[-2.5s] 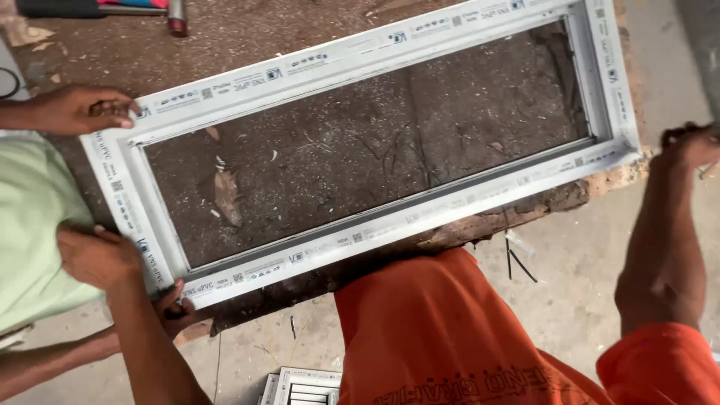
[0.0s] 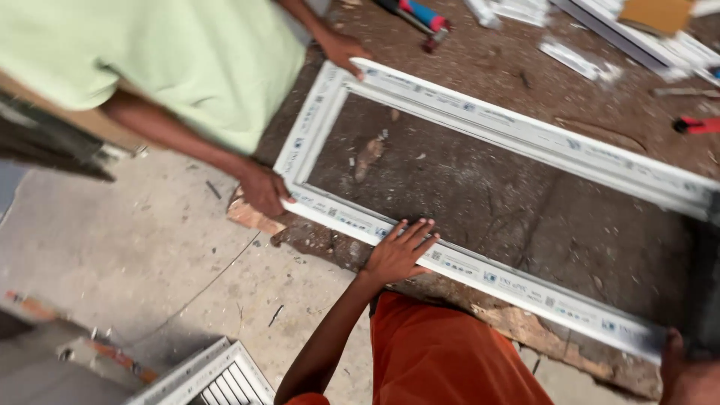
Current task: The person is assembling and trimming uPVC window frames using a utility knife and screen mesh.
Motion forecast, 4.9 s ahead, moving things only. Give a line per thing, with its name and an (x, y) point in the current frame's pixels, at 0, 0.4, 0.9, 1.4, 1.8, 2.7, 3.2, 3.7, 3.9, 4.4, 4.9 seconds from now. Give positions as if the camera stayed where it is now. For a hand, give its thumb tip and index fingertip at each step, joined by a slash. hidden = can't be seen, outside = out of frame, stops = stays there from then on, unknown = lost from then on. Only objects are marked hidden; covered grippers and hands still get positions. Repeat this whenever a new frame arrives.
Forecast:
white uPVC window frame: (501, 210) (501, 210) (501, 210) (501, 210) (501, 210) (501, 210) (619, 268) (600, 241) (583, 222) (580, 219) (582, 211)
curled length of gray screen mesh: (700, 270) outside outside outside stops
left hand: (431, 277)/(440, 238) (433, 309)/(440, 271) outside outside outside outside outside outside outside outside outside
right hand: (677, 347)/(716, 364) outside outside outside outside outside outside outside outside outside outside

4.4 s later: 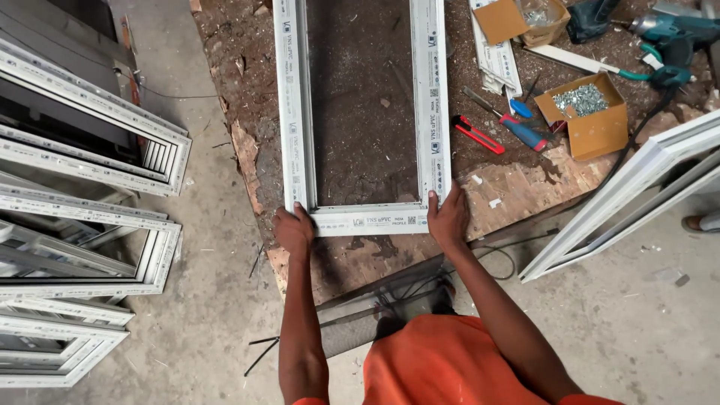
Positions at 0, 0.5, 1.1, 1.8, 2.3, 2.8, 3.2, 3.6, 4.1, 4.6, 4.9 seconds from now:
white uPVC window frame: (362, 96) (362, 85) (353, 89) (349, 94) (346, 97) (342, 102) (335, 99) (332, 100) (323, 91) (316, 93) (315, 88)
left hand: (300, 206)/(287, 213) (294, 204)/(289, 215) (289, 210)/(289, 224) (292, 213)/(292, 227) (293, 216)/(295, 231) (291, 216)/(291, 230) (290, 220)/(292, 236) (291, 219)/(290, 234) (289, 223)/(290, 239) stops
right hand: (432, 196)/(450, 181) (438, 193)/(453, 180) (433, 193)/(448, 178) (435, 193)/(449, 177) (433, 191)/(447, 176) (430, 187)/(441, 172) (426, 185)/(440, 171) (426, 182)/(437, 168) (422, 176)/(433, 164) stops

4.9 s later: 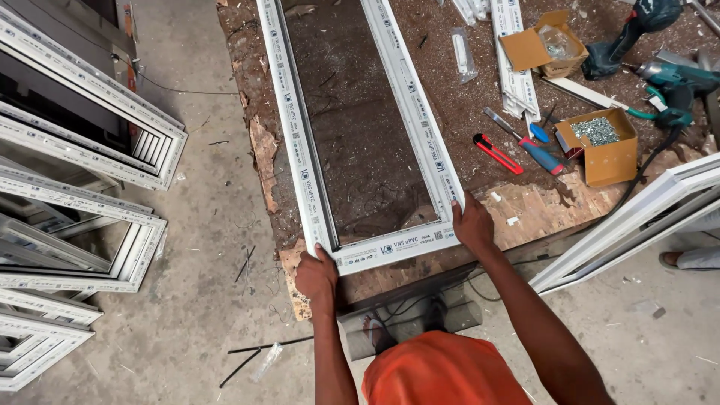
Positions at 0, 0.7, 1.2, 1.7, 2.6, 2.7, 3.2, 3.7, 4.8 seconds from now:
white uPVC window frame: (354, 113) (345, 154) (368, 191) stops
red utility knife: (497, 154) (497, 154) (493, 174) (492, 158) (397, 252) (402, 256) (470, 205) (469, 217) (350, 276)
left hand: (316, 245)/(311, 260) (318, 258)/(312, 267) (313, 293)/(299, 304) (325, 289)/(306, 297) (321, 322)/(323, 315) (319, 325)/(322, 328) (301, 316)/(305, 313) (308, 333)/(313, 332) (316, 286)/(316, 288)
right hand: (454, 202)/(461, 194) (451, 203)/(457, 202) (486, 163)/(470, 162) (510, 176)/(506, 171) (406, 262)/(396, 252) (411, 270)/(392, 254) (470, 207)/(466, 221) (467, 201)/(458, 205) (357, 282)/(338, 266)

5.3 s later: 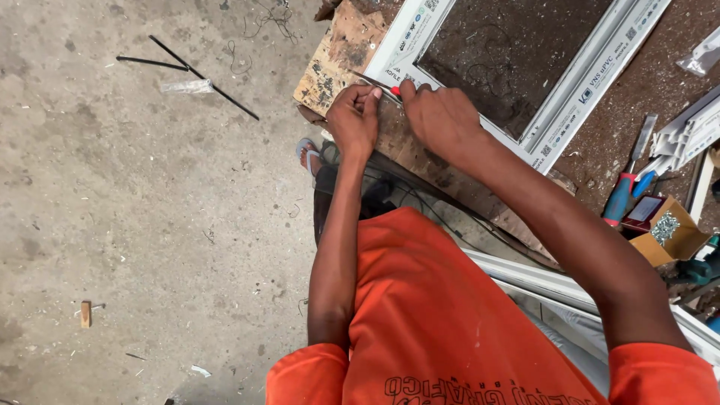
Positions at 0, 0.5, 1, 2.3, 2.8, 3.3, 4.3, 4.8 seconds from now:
curled length of gray screen mesh: (399, 186) (403, 184) (402, 191) (520, 296) outside outside stops
red utility knife: (401, 93) (422, 108) (486, 151) (607, 299) outside outside (658, 238) (631, 233)
left hand: (376, 90)/(371, 91) (374, 90)/(373, 90) (372, 88)/(370, 90) (598, 333)/(591, 336) outside (583, 139)/(602, 108) (561, 62)/(559, 59) (295, 198)/(275, 169)
right hand: (418, 104)/(416, 96) (434, 117)/(438, 114) (500, 169)/(500, 160) (568, 334)/(609, 287) outside unknown

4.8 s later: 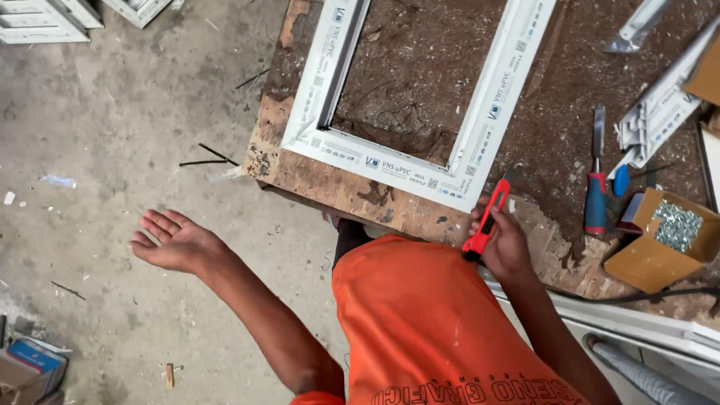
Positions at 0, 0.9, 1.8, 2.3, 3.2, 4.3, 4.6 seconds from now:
red utility knife: (487, 219) (524, 200) (531, 166) (554, 182) (519, 220) (431, 256) (432, 242)
left hand: (133, 244)/(139, 229) (383, 172)/(372, 162) (427, 93)/(424, 65) outside (369, 231)/(372, 193) (384, 239)/(410, 217) (386, 245)/(411, 217)
right hand: (491, 209)/(480, 202) (521, 196)/(526, 189) (514, 173)/(551, 165) (530, 183)/(574, 179) (515, 225)/(535, 210) (423, 275)/(439, 246) (426, 263)/(439, 234)

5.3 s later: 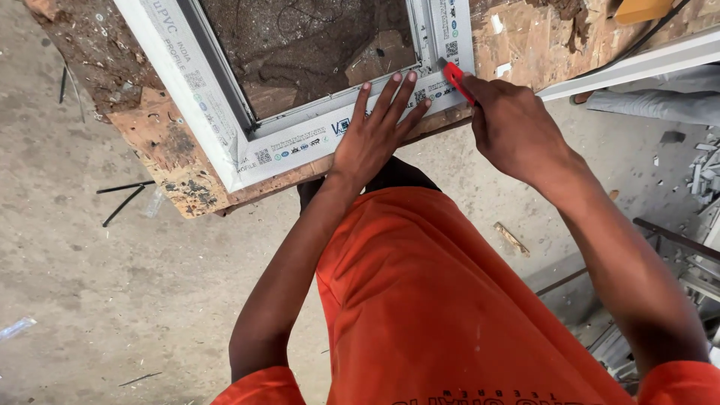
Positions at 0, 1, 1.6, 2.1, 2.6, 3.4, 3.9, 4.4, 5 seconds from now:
red utility knife: (459, 83) (447, 80) (453, 80) (454, 82) (437, 65) (483, 313) (570, 118) (551, 26) (512, 12)
left hand: (388, 130)/(428, 99) (393, 133)/(423, 96) (428, 96)/(428, 59) (414, 115)/(414, 71) (403, 106)/(416, 75) (401, 110)/(416, 83) (417, 113)/(430, 74) (451, 90)/(437, 73) (437, 83)/(437, 73)
right hand: (478, 109)/(465, 80) (462, 103)/(448, 69) (466, 114)/(457, 78) (471, 112)/(458, 76) (450, 87)/(444, 63) (488, 322)/(489, 308) (573, 135)/(565, 130) (563, 37)/(551, 23) (520, 17)/(532, 11)

